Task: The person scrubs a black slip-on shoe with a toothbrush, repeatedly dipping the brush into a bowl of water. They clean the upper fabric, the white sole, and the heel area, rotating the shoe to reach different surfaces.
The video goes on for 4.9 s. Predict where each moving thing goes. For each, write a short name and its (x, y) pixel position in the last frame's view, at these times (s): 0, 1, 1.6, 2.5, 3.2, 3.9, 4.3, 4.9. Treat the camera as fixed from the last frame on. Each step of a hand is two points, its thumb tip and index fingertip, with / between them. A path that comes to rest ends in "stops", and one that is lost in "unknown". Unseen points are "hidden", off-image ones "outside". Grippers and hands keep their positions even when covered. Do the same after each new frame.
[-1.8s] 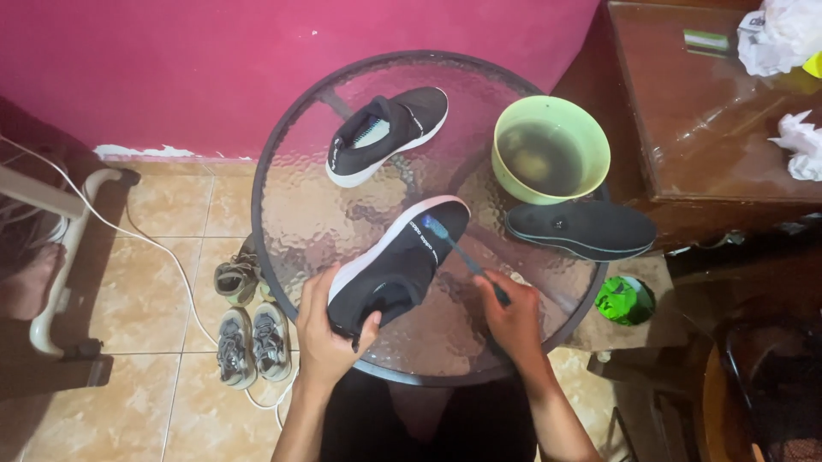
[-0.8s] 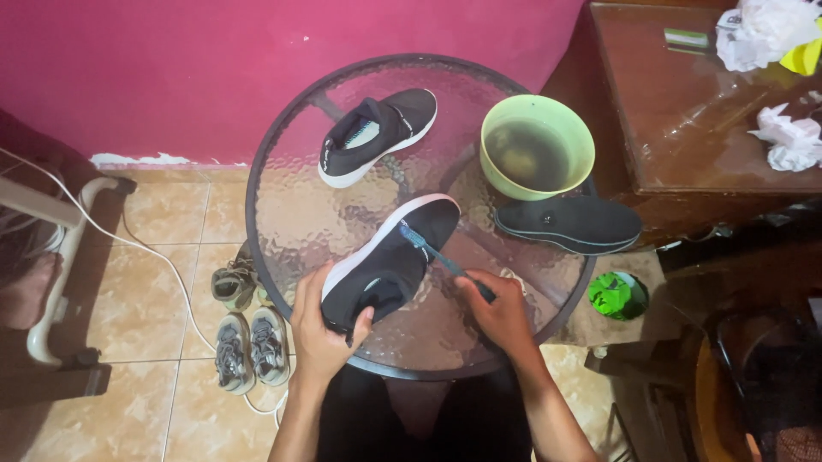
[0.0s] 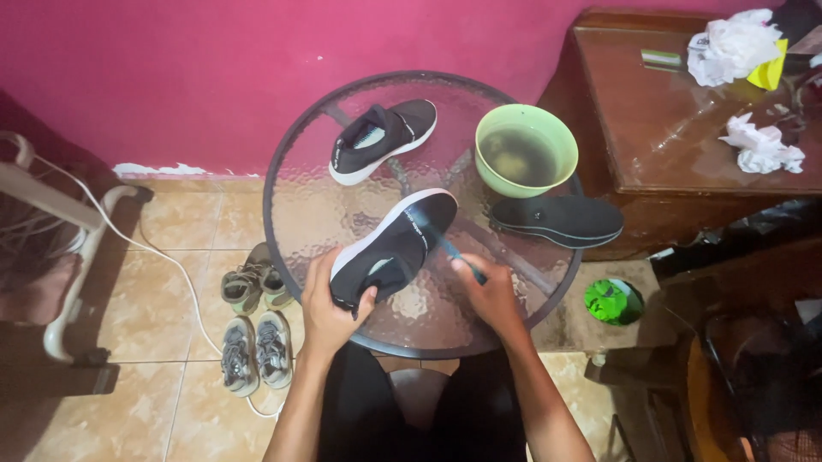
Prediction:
black slip-on shoe with white sole: (392, 249) (389, 240) (382, 244) (405, 153) (409, 164) (409, 169) (411, 191) (415, 210)
blue toothbrush: (450, 249) (437, 253) (462, 236) (441, 182) (448, 181) (453, 194) (453, 203) (474, 215)
left hand: (376, 288)/(341, 247) (368, 279)/(339, 243) (373, 280)/(336, 241) (393, 190)/(367, 144) (398, 199)/(375, 155) (394, 204)/(378, 156) (394, 234)/(376, 179) (408, 259)/(367, 205)
right hand: (454, 264)/(454, 258) (447, 267)/(441, 257) (466, 254)/(469, 240) (449, 196)/(447, 188) (454, 198)/(457, 190) (475, 202)/(472, 212) (473, 206)/(475, 222) (491, 227)/(490, 235)

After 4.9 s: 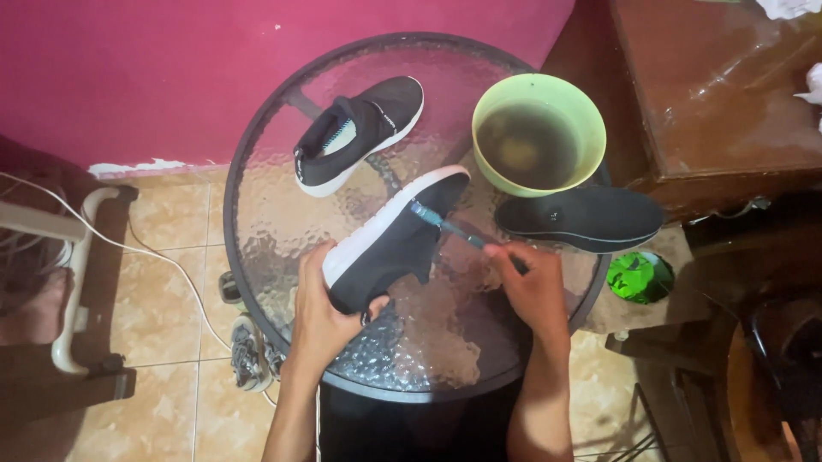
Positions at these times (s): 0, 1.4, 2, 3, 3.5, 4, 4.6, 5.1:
blue toothbrush: (466, 236) (399, 294) (399, 299) (408, 288) (444, 253) (413, 282) (423, 274) (421, 279)
left hand: (387, 304)/(331, 241) (386, 305)/(336, 246) (379, 299)/(334, 245) (360, 307)/(339, 249) (350, 307)/(338, 249) (350, 307)/(337, 249) (378, 301)/(333, 248) (379, 301)/(331, 248)
right hand: (489, 251)/(487, 261) (420, 310)/(421, 300) (417, 312)/(415, 308) (425, 303)/(426, 301) (461, 273)/(466, 253) (437, 306)/(428, 299) (449, 295)/(439, 282) (440, 307)/(438, 295)

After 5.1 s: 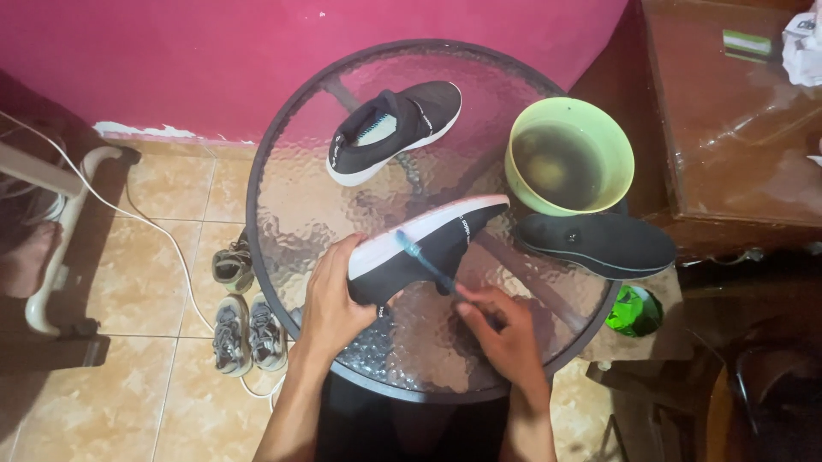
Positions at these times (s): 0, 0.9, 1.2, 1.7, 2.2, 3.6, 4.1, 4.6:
blue toothbrush: (443, 278) (470, 272) (480, 265) (474, 267) (492, 261) (460, 272) (441, 278) (462, 266)
left hand: (400, 295)/(362, 235) (395, 300)/(361, 234) (401, 296)/(362, 236) (401, 294)/(362, 236) (393, 293)/(362, 236) (394, 298)/(361, 234) (379, 296)/(361, 238) (374, 299)/(363, 238)
right hand: (459, 308)/(458, 297) (478, 292)/(477, 282) (492, 289)/(491, 277) (488, 291)/(484, 281) (505, 289)/(503, 286) (470, 295)/(472, 289) (457, 308)/(453, 292) (475, 297)/(475, 286)

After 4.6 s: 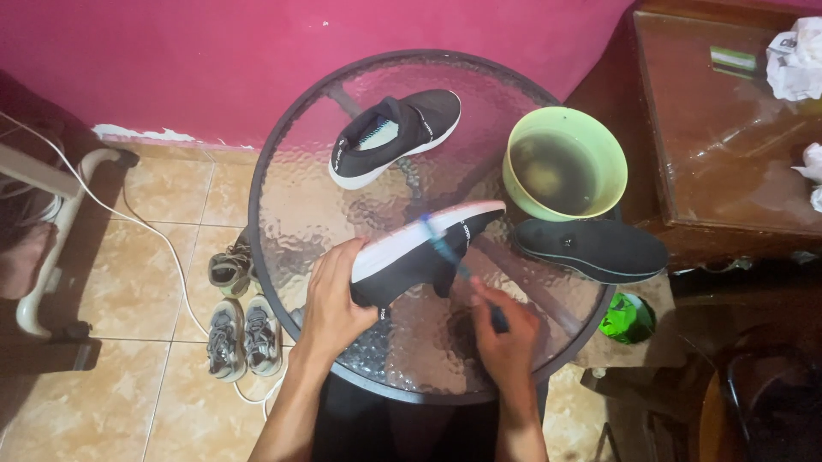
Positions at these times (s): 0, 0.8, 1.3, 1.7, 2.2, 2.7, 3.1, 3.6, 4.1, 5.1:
blue toothbrush: (461, 268) (457, 272) (464, 267) (429, 286) (429, 284) (448, 273) (419, 291) (425, 295) (427, 289) (420, 288)
left hand: (374, 300)/(365, 240) (363, 302)/(366, 242) (361, 304)/(373, 246) (365, 304)/(362, 243) (393, 299)/(354, 233) (410, 301)/(358, 226) (399, 299)/(356, 226) (401, 300)/(353, 223) (403, 300)/(353, 224) (400, 300)/(366, 235)
right hand: (474, 299)/(474, 288) (468, 299)/(468, 287) (476, 293)/(476, 279) (443, 315)/(440, 303) (442, 315)/(437, 309) (457, 302)/(458, 293) (437, 319)/(433, 303) (437, 322)/(434, 307) (442, 317)/(440, 307) (437, 318)/(431, 314)

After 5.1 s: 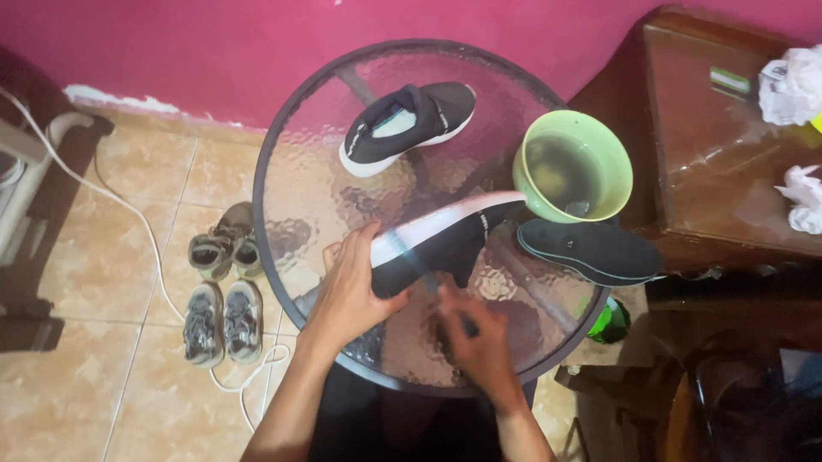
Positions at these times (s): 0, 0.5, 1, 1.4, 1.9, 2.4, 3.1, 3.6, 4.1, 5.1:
blue toothbrush: (429, 280) (482, 258) (594, 204) (599, 219) (593, 235) (590, 228) (594, 228) (611, 219) (482, 263) (449, 271)
right hand: (445, 311)/(438, 306) (486, 293)/(478, 291) (594, 212)/(586, 210) (622, 227)/(599, 221) (596, 257)/(594, 244) (594, 268)/(599, 241) (602, 265)/(603, 239) (613, 268)/(618, 240) (494, 296)/(491, 272) (460, 303)/(459, 280)

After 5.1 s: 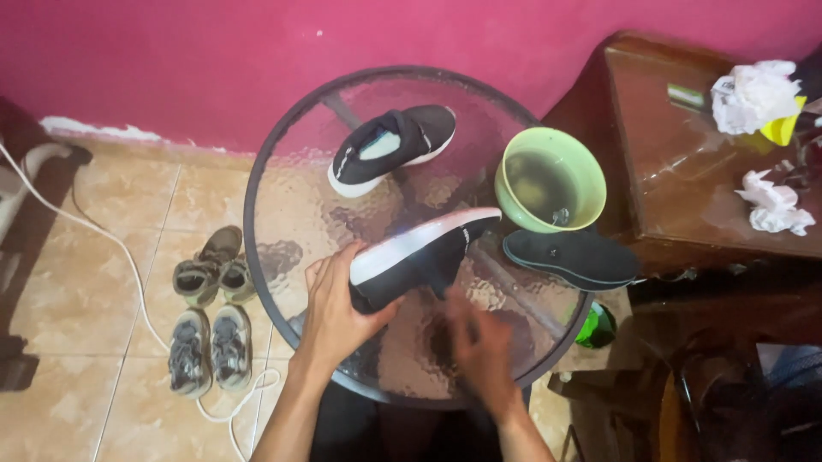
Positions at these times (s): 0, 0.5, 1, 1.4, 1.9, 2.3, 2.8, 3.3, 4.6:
black slip-on shoe with white sole: (417, 257) (415, 258) (413, 256) (412, 255) (409, 254) (407, 248) (399, 238) (397, 230) (388, 238)
blue toothbrush: (439, 285) (417, 289) (396, 299) (433, 277) (496, 262) (496, 251) (496, 241) (473, 233) (408, 300)
left hand: (399, 299)/(362, 243) (394, 295)/(359, 246) (392, 291)/(344, 235) (387, 287)/(344, 236) (383, 283)/(340, 230) (382, 281)/(332, 230) (364, 275)/(320, 235) (376, 277)/(358, 225) (328, 229)/(341, 234)
right hand: (452, 315)/(450, 293) (433, 329)/(431, 303) (409, 333)/(407, 319) (444, 318)/(445, 298) (496, 301)/(505, 275) (497, 290)/(500, 271) (497, 274)/(496, 256) (482, 262)/(479, 234) (434, 339)/(425, 308)

